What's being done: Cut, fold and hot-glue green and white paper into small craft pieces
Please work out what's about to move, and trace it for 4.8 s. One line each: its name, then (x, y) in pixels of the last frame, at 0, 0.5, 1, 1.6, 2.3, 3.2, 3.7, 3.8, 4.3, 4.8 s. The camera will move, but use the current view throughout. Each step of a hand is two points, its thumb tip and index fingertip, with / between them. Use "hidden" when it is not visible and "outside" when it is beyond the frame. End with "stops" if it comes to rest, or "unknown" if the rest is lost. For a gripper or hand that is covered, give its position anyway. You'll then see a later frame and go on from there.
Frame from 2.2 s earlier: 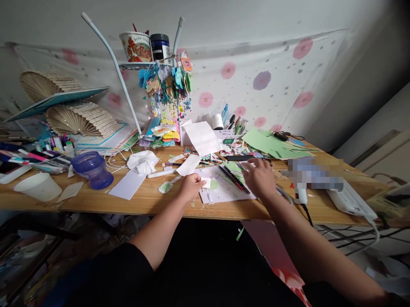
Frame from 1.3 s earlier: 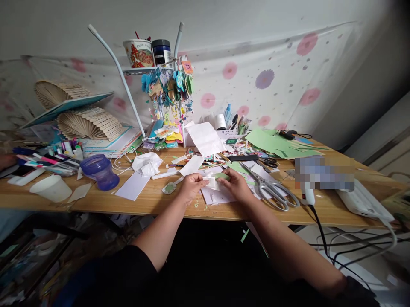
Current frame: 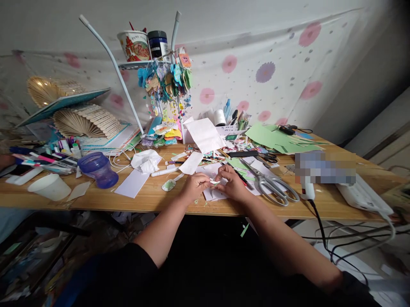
green paper cutout: (215, 182) (215, 180) (218, 173) (213, 178) (213, 176) (214, 169) (215, 166) (214, 168) (211, 173) (213, 174)
small white paper piece: (213, 182) (212, 180) (210, 181) (205, 174) (205, 171) (206, 166) (207, 165) (207, 164) (208, 165) (211, 166)
left hand: (214, 183)/(213, 186) (215, 183)/(214, 185) (209, 178)/(209, 177) (208, 178)/(211, 170) (208, 173)/(204, 175) (210, 168)/(210, 171) (211, 167)/(212, 166) (211, 167)/(212, 165) (212, 170)/(210, 168) (213, 172)/(211, 170)
right hand: (211, 187)/(216, 183) (213, 182)/(216, 182) (222, 173)/(225, 174) (215, 176)/(217, 177) (216, 175)/(218, 176) (218, 169)/(221, 173) (219, 167)/(220, 171) (217, 168)/(219, 171) (217, 169)/(216, 170) (219, 169)/(221, 167)

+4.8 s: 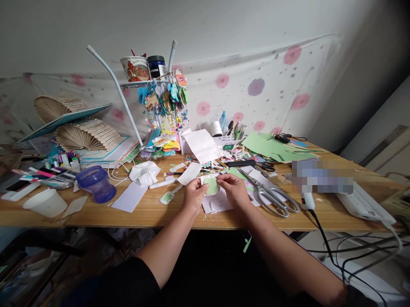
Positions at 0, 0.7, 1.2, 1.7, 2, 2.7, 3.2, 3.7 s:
left hand: (211, 184)/(209, 182) (211, 183)/(211, 179) (208, 182)/(209, 180) (205, 181)/(206, 181) (210, 184)/(211, 182) (210, 184)/(209, 187) (206, 185)/(206, 187) (206, 187)/(208, 190)
right hand: (217, 180)/(219, 178) (215, 183)/(219, 176) (211, 188)/(214, 176) (211, 192)/(212, 180) (213, 186)/(213, 184) (217, 182)/(223, 185) (214, 184)/(219, 186) (212, 184)/(220, 186)

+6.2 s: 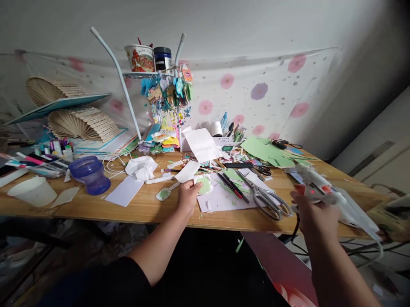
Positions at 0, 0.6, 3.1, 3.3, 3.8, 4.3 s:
green paper cutout: (204, 185) (207, 190) (206, 192) (206, 195) (209, 199) (208, 201)
small white paper piece: (200, 179) (202, 186) (201, 183) (203, 187) (206, 192) (205, 192)
white hot glue gun: (267, 206) (242, 211) hidden (304, 201) stops
left hand: (204, 183)/(204, 184) (206, 188)/(203, 199) (208, 188)/(205, 190) (208, 191)/(205, 194) (209, 195)/(209, 196) (208, 194)/(209, 195)

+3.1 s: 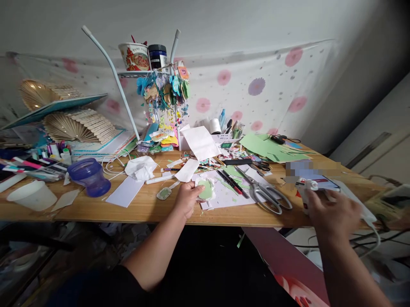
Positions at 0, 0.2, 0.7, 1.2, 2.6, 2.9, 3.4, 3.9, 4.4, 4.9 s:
green paper cutout: (206, 189) (206, 193) (209, 196) (208, 198) (207, 198) (207, 198) (207, 200) (208, 200) (208, 200) (207, 197)
small white paper piece: (201, 181) (203, 185) (206, 189) stops
left hand: (208, 185)/(205, 187) (208, 189)/(206, 192) (209, 192)/(209, 193) (208, 192)/(209, 192) (207, 191)/(208, 189) (206, 190)/(208, 189) (207, 192)/(209, 193) (208, 193)/(208, 196) (208, 193)/(208, 194) (206, 191)/(208, 190)

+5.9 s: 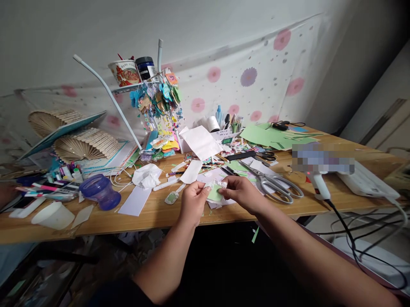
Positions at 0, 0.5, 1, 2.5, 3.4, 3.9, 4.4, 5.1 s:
green paper cutout: (215, 194) (216, 197) (214, 191) (206, 193) (210, 193) (208, 190) (209, 191) (213, 196)
small white paper piece: (213, 186) (212, 188) (213, 185) (203, 189) (205, 187) (203, 185) (206, 183) (210, 189)
white hot glue gun: (318, 181) (318, 181) (318, 181) hidden (237, 192) (242, 196) (313, 167) (309, 180)

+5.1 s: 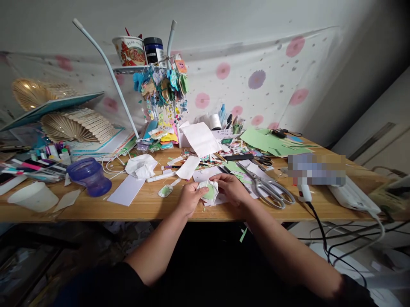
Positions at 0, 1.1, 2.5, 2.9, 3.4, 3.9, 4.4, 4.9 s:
right hand: (213, 179)/(212, 180) (212, 186)/(212, 189) (211, 182)/(212, 188) (210, 185)/(212, 188) (209, 185)/(213, 188) (210, 186)/(210, 183) (212, 181)/(212, 180) (305, 182)/(305, 184)

